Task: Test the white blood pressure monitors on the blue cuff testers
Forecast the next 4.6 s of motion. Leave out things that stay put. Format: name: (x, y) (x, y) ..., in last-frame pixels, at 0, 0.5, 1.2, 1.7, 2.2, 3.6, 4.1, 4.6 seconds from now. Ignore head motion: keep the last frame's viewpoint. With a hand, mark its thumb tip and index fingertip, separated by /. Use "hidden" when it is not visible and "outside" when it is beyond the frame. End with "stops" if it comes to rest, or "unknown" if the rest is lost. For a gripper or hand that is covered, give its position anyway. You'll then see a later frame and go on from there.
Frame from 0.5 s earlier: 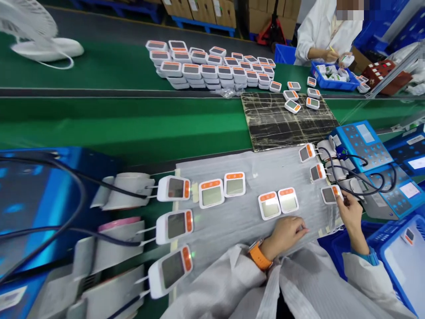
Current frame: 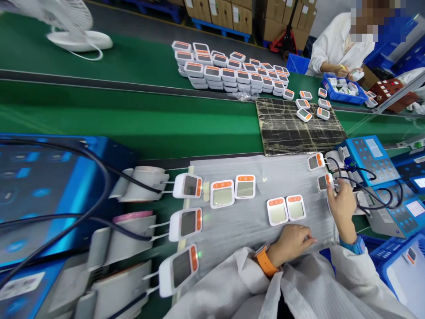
white and orange blood pressure monitor: (189, 186) (189, 186) (185, 194) (232, 159) hidden (302, 122) stops
white and orange blood pressure monitor: (222, 194) (222, 194) (222, 194) (222, 194) (222, 194) (191, 182) (189, 185) (188, 185)
left hand: (316, 244)/(308, 243) (285, 254)/(263, 272) (163, 198)/(172, 198) (163, 205)/(162, 189) (167, 206)/(164, 195) (175, 181)/(178, 181) (174, 181)/(179, 183) (178, 192)/(178, 193)
right hand: (329, 186)/(336, 181) (227, 191)/(220, 179) (190, 205)/(183, 181) (235, 165)/(233, 154) unknown

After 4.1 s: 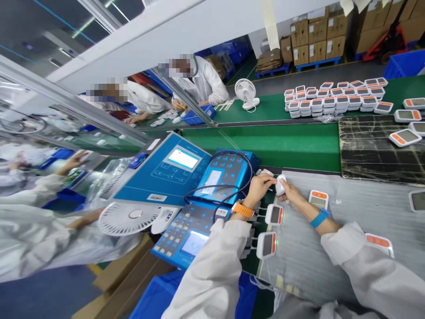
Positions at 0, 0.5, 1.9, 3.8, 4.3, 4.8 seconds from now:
white and orange blood pressure monitor: (318, 201) (318, 201) (318, 201) (318, 201) (318, 201) (302, 204)
white and orange blood pressure monitor: (274, 214) (274, 214) (274, 214) outside outside outside
left hand: (274, 180)/(276, 182) (275, 188)/(275, 189) (274, 196)/(279, 176) unknown
right hand: (279, 179)/(276, 187) (281, 179)/(275, 185) (284, 216)/(280, 206) (395, 127)/(398, 121) (406, 114)/(415, 108) unknown

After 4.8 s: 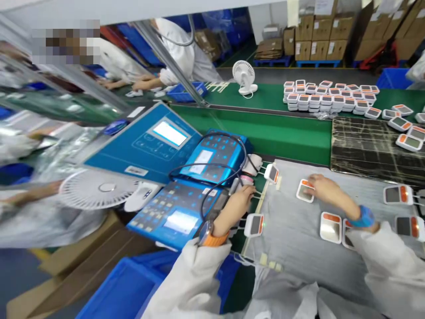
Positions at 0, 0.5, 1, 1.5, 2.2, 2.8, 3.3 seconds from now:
white and orange blood pressure monitor: (292, 188) (277, 193) (269, 193) stops
left hand: (251, 193)/(258, 192) (259, 191)/(262, 191) (260, 190)/(261, 190) (255, 198)/(259, 198) (261, 198)/(261, 199) (259, 205)/(262, 187) (256, 206)/(262, 186)

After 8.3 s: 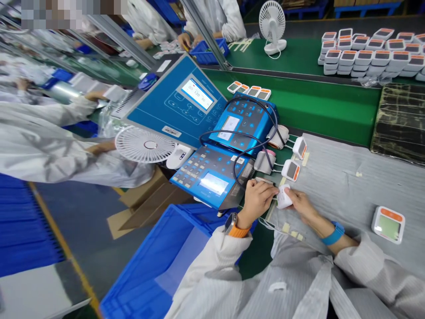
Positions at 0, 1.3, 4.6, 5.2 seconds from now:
white and orange blood pressure monitor: (284, 197) (278, 198) (292, 190) (292, 190)
white and orange blood pressure monitor: (254, 91) (254, 91) (336, 200) (340, 198)
white and orange blood pressure monitor: (264, 94) (264, 94) (366, 202) (377, 208)
white and orange blood pressure monitor: (243, 90) (243, 90) (319, 102) (371, 177)
white and orange blood pressure monitor: (234, 87) (234, 87) (316, 106) (350, 174)
left hand: (275, 190)/(279, 191) (280, 210)/(278, 189) (333, 113)/(317, 102) (379, 173)/(370, 157)
right hand: (283, 187)/(280, 196) (271, 199)/(280, 186) (327, 212)/(335, 189) (405, 185)/(397, 180)

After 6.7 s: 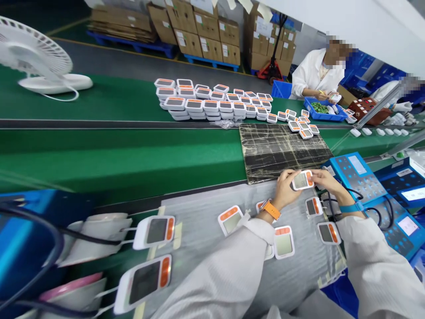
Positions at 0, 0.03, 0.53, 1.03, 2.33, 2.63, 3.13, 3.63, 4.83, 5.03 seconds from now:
white and orange blood pressure monitor: (313, 206) (313, 206) (313, 206) (313, 206) (313, 206) (313, 206) (313, 206) (313, 206) (320, 206) (322, 206)
white and orange blood pressure monitor: (261, 206) (261, 206) (273, 208) (298, 187) (298, 186) (299, 187) (303, 185) stops
white and orange blood pressure monitor: (232, 221) (232, 221) (232, 221) (232, 221) (232, 221) (232, 221) (232, 221) (238, 215) (269, 208) (269, 208)
left hand: (301, 189)/(301, 171) (300, 188)/(301, 171) (280, 210)/(267, 201) (302, 196)/(297, 178) (303, 197)/(297, 181) (303, 196)/(298, 181) (309, 194)/(306, 173) (248, 217)/(232, 212) (319, 219)/(320, 198) (321, 222)/(320, 196)
right hand: (308, 178)/(303, 173) (307, 180)/(302, 175) (300, 155)/(298, 149) (308, 183)/(306, 182) (305, 190)/(303, 191) (305, 189)/(302, 191) (311, 187)/(304, 186) (308, 185)/(309, 183) (326, 204)/(324, 207) (325, 202)/(323, 205)

